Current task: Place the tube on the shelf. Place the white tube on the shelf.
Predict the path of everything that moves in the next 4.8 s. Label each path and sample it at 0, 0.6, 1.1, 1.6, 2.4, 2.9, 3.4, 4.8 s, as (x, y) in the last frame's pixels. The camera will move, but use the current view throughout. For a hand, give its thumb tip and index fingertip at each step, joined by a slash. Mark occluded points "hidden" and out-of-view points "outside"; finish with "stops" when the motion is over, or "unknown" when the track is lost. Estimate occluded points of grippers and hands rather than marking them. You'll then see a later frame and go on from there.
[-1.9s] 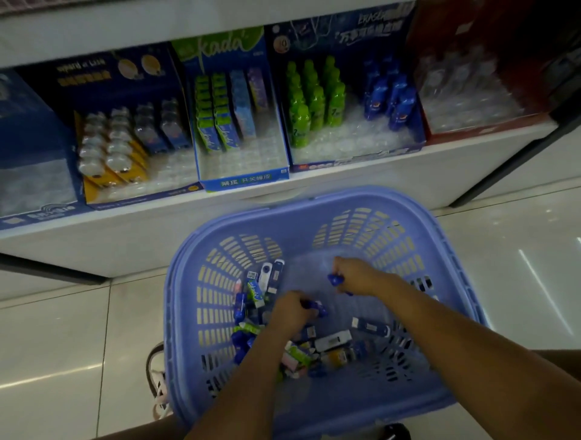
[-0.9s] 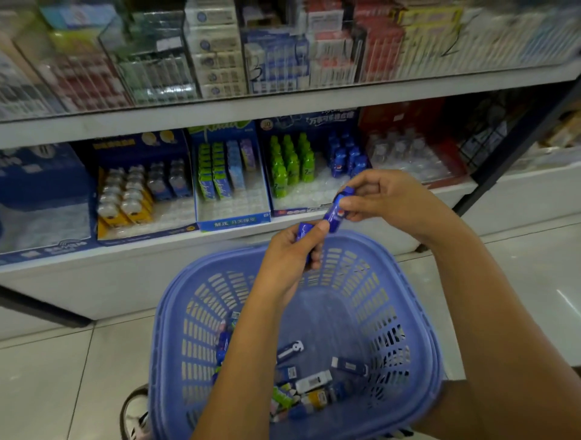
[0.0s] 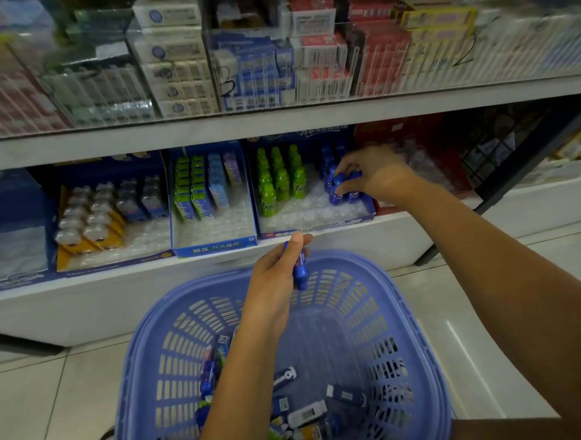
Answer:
blue Pepsi-style mini bottle: (300, 270) (302, 228) (311, 220) (371, 175) (360, 200) stops
white tube eraser: (307, 415) (307, 415) (307, 415) (307, 415) (307, 415) (307, 415) (307, 415) (233, 269)
dark blue tube eraser: (283, 377) (283, 377) (283, 377) (283, 377) (283, 377) (283, 377) (280, 378) (159, 283)
left hand: (295, 231)/(315, 237) (282, 227)/(299, 231) (294, 221)/(320, 231) (330, 241)/(321, 212) (329, 248)/(319, 215) (271, 392)/(272, 397) (267, 405)/(262, 402) (157, 284)/(154, 301)
right hand: (337, 193)/(336, 176) (308, 234)/(299, 210) (315, 214)/(312, 199) (364, 183)/(364, 162) (361, 203)/(356, 185) (303, 374)/(301, 361) (319, 413)/(326, 408) (238, 268)/(232, 255)

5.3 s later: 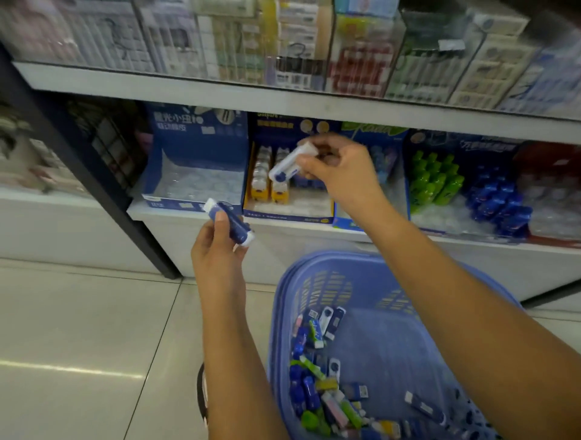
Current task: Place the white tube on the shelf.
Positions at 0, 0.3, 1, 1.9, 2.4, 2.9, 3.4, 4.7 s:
white tube eraser: (293, 162) (238, 153) hidden hidden (232, 156) stops
dark blue tube eraser: (229, 223) (194, 214) (192, 202) (193, 157) stops
white tube eraser: (325, 319) (325, 319) (325, 319) (325, 319) (325, 319) (326, 313) (335, 326) (133, 195)
dark blue tube eraser: (335, 323) (335, 323) (335, 323) (335, 323) (335, 323) (339, 316) (385, 342) (170, 144)
left hand: (219, 214)/(234, 212) (192, 202)/(211, 199) (173, 188)/(204, 190) (204, 204)/(190, 188) (331, 229)/(334, 254) (328, 326)/(326, 319) (328, 320)/(325, 316) (124, 189)/(129, 190)
right hand: (300, 159)/(301, 147) (243, 146)/(242, 142) (193, 153)/(201, 147) (191, 145)/(195, 142) (347, 283)/(351, 284) (333, 325)/(331, 320) (385, 350)/(391, 345) (171, 135)/(173, 132)

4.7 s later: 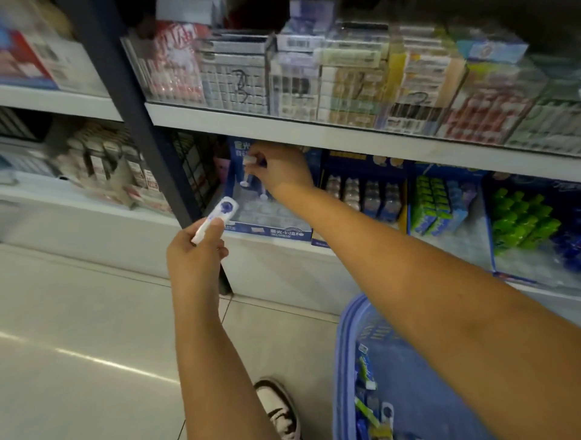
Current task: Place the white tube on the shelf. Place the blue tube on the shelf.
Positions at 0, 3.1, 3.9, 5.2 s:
white tube eraser: (215, 220) (283, 184) stops
white tube eraser: (388, 415) (399, 430) (459, 327) (300, 197)
small blue bottle with clear cap: hidden hidden (411, 309) (275, 242)
left hand: (213, 216)/(214, 215) (379, 400)/(371, 393) (439, 305)/(441, 315) (280, 243)/(278, 235)
right hand: (250, 163)/(251, 160) (414, 434)/(409, 414) (468, 328)/(449, 317) (304, 185)/(300, 177)

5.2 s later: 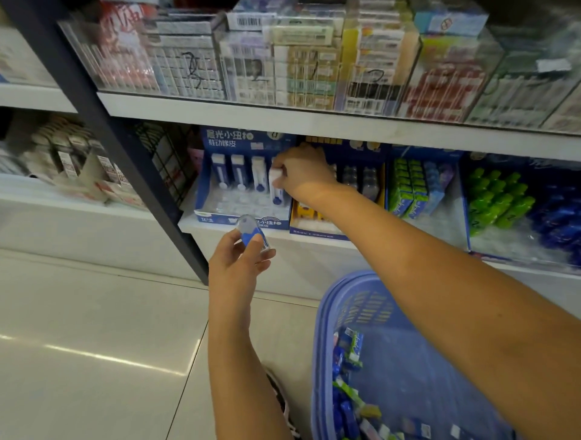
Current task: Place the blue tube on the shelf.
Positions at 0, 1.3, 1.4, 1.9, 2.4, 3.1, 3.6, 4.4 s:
small blue bottle with clear cap: (251, 232) (370, 195) (368, 199) stops
dark blue tube eraser: outside outside outside outside outside (457, 401) (444, 326) (225, 170)
green and blue Kada eraser: (354, 347) (354, 347) (354, 347) (354, 347) (360, 346) (367, 344) (391, 315) (183, 223)
left hand: (254, 233)/(253, 224) (374, 251)/(363, 225) (374, 251)/(364, 224) (375, 238)/(374, 228) (374, 338)/(361, 333) (371, 349)/(356, 348) (396, 315)/(396, 322) (193, 221)/(185, 216)
right hand: (279, 173)/(276, 165) (371, 191)/(370, 180) (371, 192)/(370, 181) (374, 193)/(372, 185) (468, 415)/(464, 411) (449, 388)/(472, 395) (448, 305)/(433, 307) (230, 160)/(231, 161)

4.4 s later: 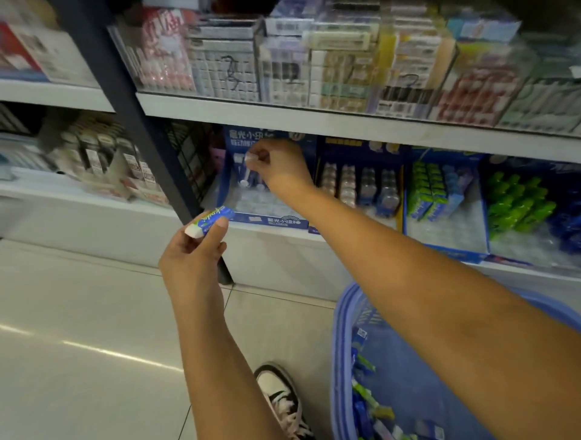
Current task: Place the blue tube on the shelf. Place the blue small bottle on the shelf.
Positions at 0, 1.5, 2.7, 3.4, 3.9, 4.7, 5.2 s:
dark blue tube eraser: (247, 170) (235, 180) stops
green and blue Kada eraser: (209, 220) (435, 204) (416, 213) stops
small blue bottle with clear cap: (430, 430) (430, 430) (430, 430) (426, 414) (429, 382) (311, 245) (328, 242)
small blue bottle with clear cap: outside outside outside outside outside (375, 202) (368, 198)
left hand: (220, 218)/(212, 214) (414, 239)/(405, 217) (416, 421)/(408, 412) (428, 410)/(420, 413) (442, 371)/(446, 374) (309, 224)/(331, 232) (329, 225)/(341, 232)
right hand: (252, 159)/(253, 161) (439, 197)/(452, 193) (455, 420)/(437, 394) (449, 427)/(437, 417) outside (382, 197)/(388, 185) (370, 197)/(371, 188)

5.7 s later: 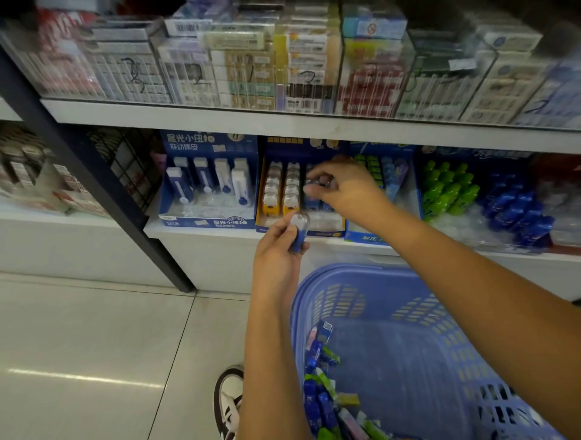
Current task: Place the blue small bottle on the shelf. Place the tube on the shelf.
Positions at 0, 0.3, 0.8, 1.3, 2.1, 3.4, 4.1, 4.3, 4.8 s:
small blue bottle with clear cap: (298, 232) (320, 216) (334, 206) stops
small yellow bottle with clear cap: outside outside outside outside outside (414, 294) (271, 211) stops
purple and yellow Kada eraser: (348, 399) (348, 399) (348, 399) (348, 399) (348, 399) (363, 298) (231, 247) (233, 251) (290, 232)
left hand: (292, 225)/(300, 214) (316, 220)/(319, 199) (330, 244)/(327, 219) (329, 246)/(327, 222) (374, 374)/(369, 374) (369, 288)/(377, 296) (229, 245)/(244, 241) (234, 243)/(248, 239) (279, 230)/(294, 227)
right hand: (304, 188)/(307, 180) (323, 206)/(323, 199) (332, 200)/(333, 191) (336, 196)/(339, 188) (421, 389)/(415, 383) (414, 293)/(401, 282) (272, 209)/(268, 200) (271, 210)/(270, 202) (298, 219)/(289, 219)

